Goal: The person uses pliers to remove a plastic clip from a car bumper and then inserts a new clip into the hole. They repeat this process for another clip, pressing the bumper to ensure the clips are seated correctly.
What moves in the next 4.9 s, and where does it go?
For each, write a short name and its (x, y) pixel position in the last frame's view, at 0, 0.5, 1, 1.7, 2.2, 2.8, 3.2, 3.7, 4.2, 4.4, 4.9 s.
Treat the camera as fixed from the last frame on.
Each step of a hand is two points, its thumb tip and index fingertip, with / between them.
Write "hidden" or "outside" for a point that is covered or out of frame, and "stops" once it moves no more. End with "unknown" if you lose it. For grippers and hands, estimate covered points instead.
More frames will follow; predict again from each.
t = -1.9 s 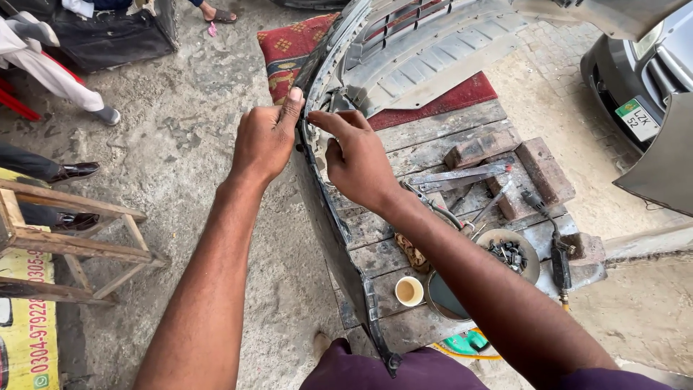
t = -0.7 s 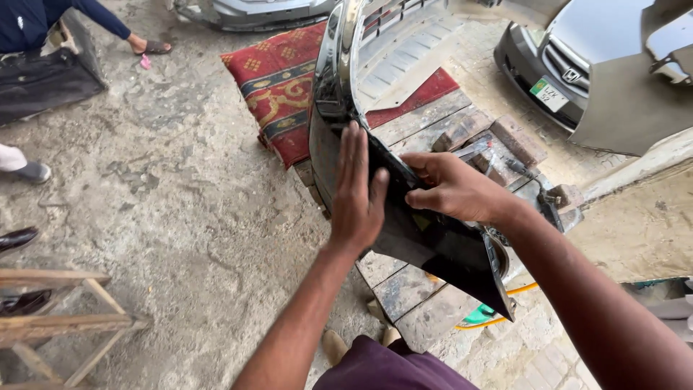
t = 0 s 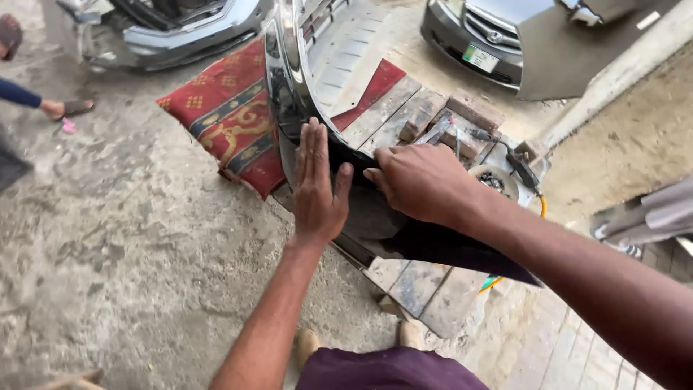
black car bumper: (303, 108) (285, 92) (290, 93) (250, 81) (259, 88) (247, 83) (233, 48) stops
left hand: (348, 163)/(321, 124) (341, 174)/(316, 130) (336, 179)/(323, 133) (294, 158)/(283, 114) (301, 174)/(296, 132) (280, 164)/(280, 123) (264, 122)/(269, 84) (267, 112)/(276, 82) (289, 99)/(302, 85) (291, 103)/(304, 88) (295, 124)/(309, 104)
right hand: (372, 176)/(389, 172) (353, 164)/(373, 148) (364, 184)/(401, 158) (338, 178)/(367, 152) (335, 190)/(370, 147) (329, 188)/(373, 149) (297, 148)/(344, 135) (295, 135)/(339, 139) (284, 129)/(327, 135) (282, 129)/(326, 135) (285, 138)/(312, 107)

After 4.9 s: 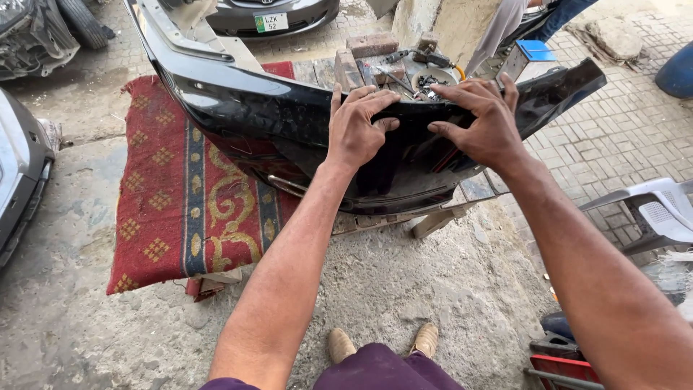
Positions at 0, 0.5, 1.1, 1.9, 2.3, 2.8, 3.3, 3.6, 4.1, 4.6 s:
black car bumper: (276, 110) (273, 113) (272, 112) (280, 112) (301, 108) (359, 96) (368, 65) (363, 62) (399, 81) (415, 78)
left hand: (398, 122)/(399, 96) (398, 159)/(397, 96) (370, 165)/(352, 89) (382, 129)/(361, 92) (379, 95)/(367, 92) (373, 91)/(365, 87) (385, 86)/(382, 81) (379, 79)/(377, 72) (408, 89)/(385, 89) (442, 97)/(409, 106)
right hand: (430, 129)/(435, 85) (417, 140)/(422, 95) (419, 141)/(424, 94) (419, 142)/(424, 95) (439, 141)/(438, 96) (496, 130)/(477, 93) (554, 89)/(492, 91) (517, 59)/(484, 78) (518, 63)/(476, 77) (487, 65)/(446, 83)

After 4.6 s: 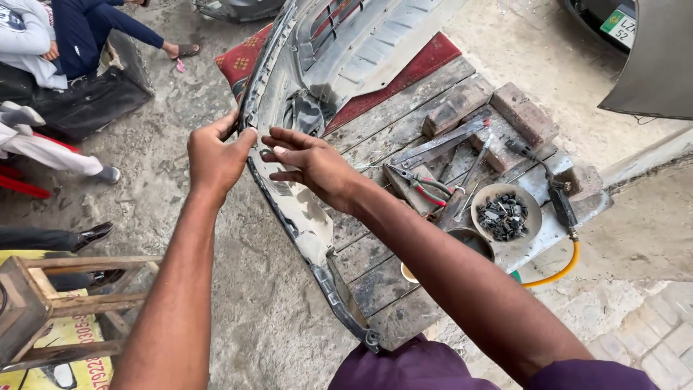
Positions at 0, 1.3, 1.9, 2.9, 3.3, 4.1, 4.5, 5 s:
black car bumper: (284, 108) (262, 108) (274, 111) (296, 108) (285, 104) (281, 111) (280, 118) (283, 118)
red-handled needle-nose pliers: (419, 184) (419, 184) (409, 178) (343, 141) (278, 138) (409, 125) (459, 130) (512, 136)
left hand: (253, 132)/(239, 110) (246, 118)/(243, 119) (245, 116)/(236, 103) (253, 114)/(238, 101) (259, 114)/(244, 105) (251, 118)/(241, 107) stops
right hand: (274, 151)/(271, 131) (345, 211)/(348, 203) (422, 197)/(428, 183) (340, 155)/(335, 162) (270, 151)/(275, 163) (408, 133)/(404, 130) (514, 146)/(526, 146) (520, 142)/(523, 141)

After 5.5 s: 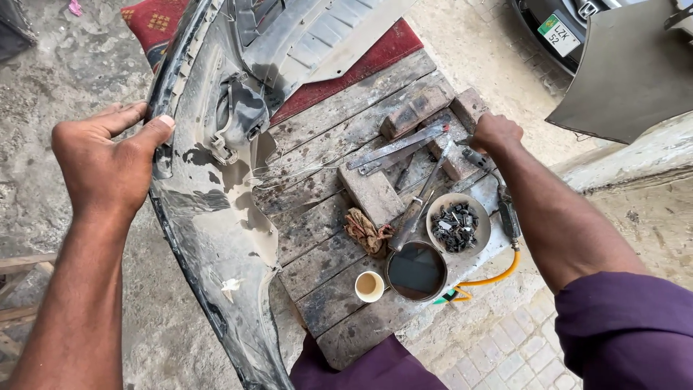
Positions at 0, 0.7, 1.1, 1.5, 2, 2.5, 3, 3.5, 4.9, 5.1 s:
red-handled needle-nose pliers: (470, 142) (466, 159) (464, 169) (466, 177) (475, 133) (466, 137) (464, 160) (470, 178) (474, 146) (474, 146)
right hand: (479, 142)/(480, 145) (470, 142)/(481, 155) (470, 165)/(466, 169) (470, 174)/(459, 178) (477, 143)/(477, 149) (486, 143)/(477, 153) (469, 159)/(463, 163) (473, 174)/(471, 175) (476, 158)/(487, 158) (478, 158)/(486, 156)

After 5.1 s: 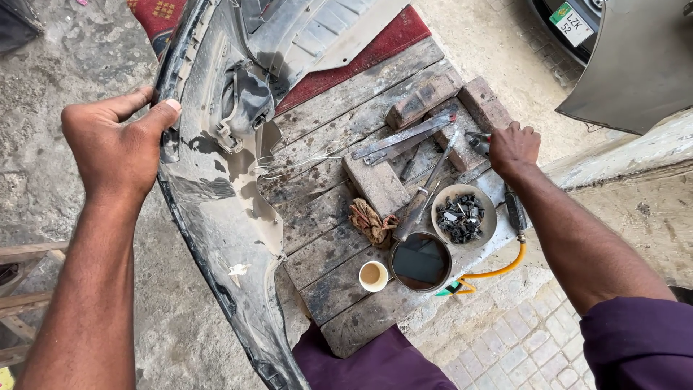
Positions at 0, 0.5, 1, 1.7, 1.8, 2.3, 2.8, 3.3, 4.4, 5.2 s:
black car bumper: (219, 108) (219, 109) (220, 108) (221, 100) (223, 101) (233, 99) (232, 92) (208, 84) (220, 90) (220, 90)
red-handled needle-nose pliers: (483, 138) (482, 137) (484, 137) (385, 119) (336, 132) (230, 155) (222, 148) (224, 146) stops
right hand: (486, 149)/(495, 147) (485, 147)/(495, 145) (477, 154)/(497, 151) (381, 128)/(382, 136) (340, 143)/(337, 145) (244, 172)/(248, 164) (232, 171)/(233, 149) (233, 168)/(232, 146) stops

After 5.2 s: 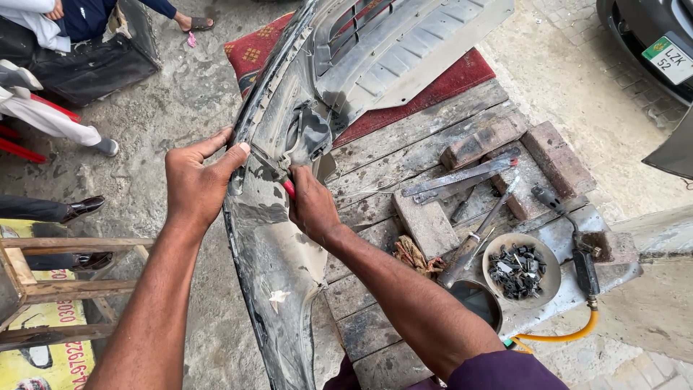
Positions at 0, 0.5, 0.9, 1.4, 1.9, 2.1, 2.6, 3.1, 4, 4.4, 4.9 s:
black car bumper: (284, 132) (284, 131) (284, 133) (282, 135) (283, 133) (286, 133) (293, 136) stops
left hand: (250, 146)/(233, 127) (250, 146)/(234, 127) (249, 145)/(233, 127) (249, 144)/(232, 127) (249, 144)/(233, 127) (249, 145)/(233, 127) (236, 143)/(224, 123) stops

